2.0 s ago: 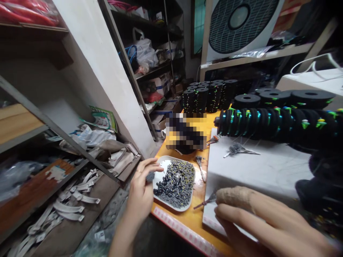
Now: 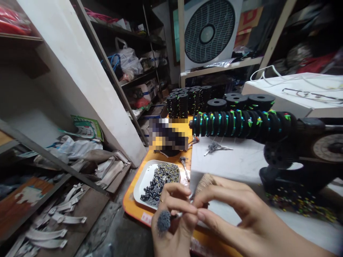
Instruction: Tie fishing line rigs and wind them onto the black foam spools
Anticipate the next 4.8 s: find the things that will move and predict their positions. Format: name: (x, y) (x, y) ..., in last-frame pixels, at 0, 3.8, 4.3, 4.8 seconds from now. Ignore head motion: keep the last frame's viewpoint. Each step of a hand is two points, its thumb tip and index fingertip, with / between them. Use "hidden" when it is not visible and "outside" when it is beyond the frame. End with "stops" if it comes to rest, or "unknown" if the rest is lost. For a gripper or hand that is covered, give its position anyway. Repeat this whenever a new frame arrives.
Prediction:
right hand: (198, 208)/(195, 216) (198, 204)/(191, 211) (199, 208)/(191, 209) (203, 213)/(198, 224)

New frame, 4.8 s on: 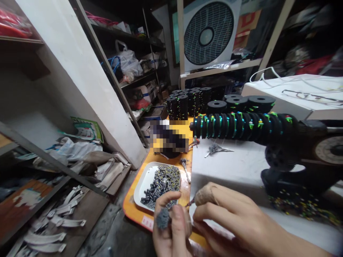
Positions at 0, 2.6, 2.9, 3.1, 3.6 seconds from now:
bunch of grey rubber line stoppers: hidden hidden hidden (153, 226) (189, 204)
bunch of orange rubber line stoppers: hidden hidden hidden (160, 205) (199, 198)
right hand: (205, 218)/(200, 228) (201, 217)/(193, 218) (205, 217)/(206, 232) (209, 207)/(205, 217) (211, 201)/(212, 214)

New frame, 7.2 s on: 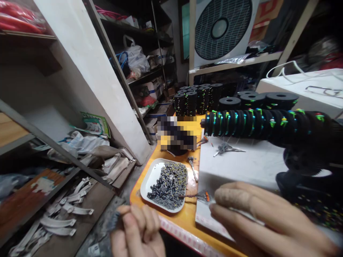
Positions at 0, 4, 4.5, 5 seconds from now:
bunch of grey rubber line stoppers: (114, 221) hidden hidden (149, 185)
right hand: (224, 237)/(211, 227) (224, 218)/(200, 204) unknown

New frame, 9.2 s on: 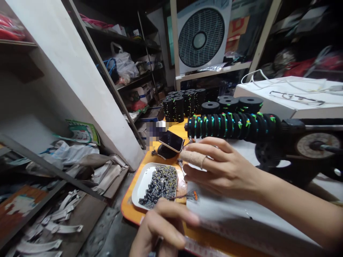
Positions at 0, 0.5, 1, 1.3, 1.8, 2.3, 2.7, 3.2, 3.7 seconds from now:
bunch of grey rubber line stoppers: hidden hidden (160, 233) (165, 199) (183, 208) (177, 219) (170, 234) (149, 223) (129, 213)
right hand: (191, 171)/(183, 171) (188, 161)/(172, 159) (196, 228)/(185, 226) (201, 204)/(195, 213) (195, 201)/(189, 208) (199, 204)/(200, 217) (200, 211)/(196, 226) (195, 215)/(190, 220) (207, 208)/(209, 224)

